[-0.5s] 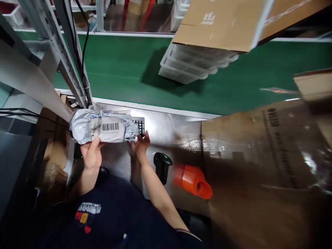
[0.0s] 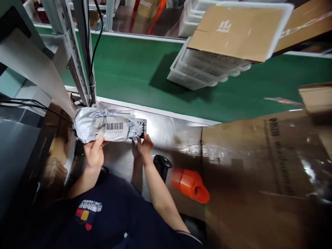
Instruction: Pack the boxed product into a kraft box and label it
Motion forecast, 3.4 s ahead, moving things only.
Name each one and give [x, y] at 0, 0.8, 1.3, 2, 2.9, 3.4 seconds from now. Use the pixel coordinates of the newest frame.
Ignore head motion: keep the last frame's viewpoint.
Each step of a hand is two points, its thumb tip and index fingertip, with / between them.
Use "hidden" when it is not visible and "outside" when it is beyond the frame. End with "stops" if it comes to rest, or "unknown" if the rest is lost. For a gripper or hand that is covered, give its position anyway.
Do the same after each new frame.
left hand: [103, 135]/[99, 131] [105, 134]/[99, 131] [104, 135]/[98, 128] [103, 133]/[98, 129] [102, 134]/[96, 129] [101, 134]/[94, 126]
right hand: [138, 138]/[143, 133] [135, 134]/[137, 129] unknown

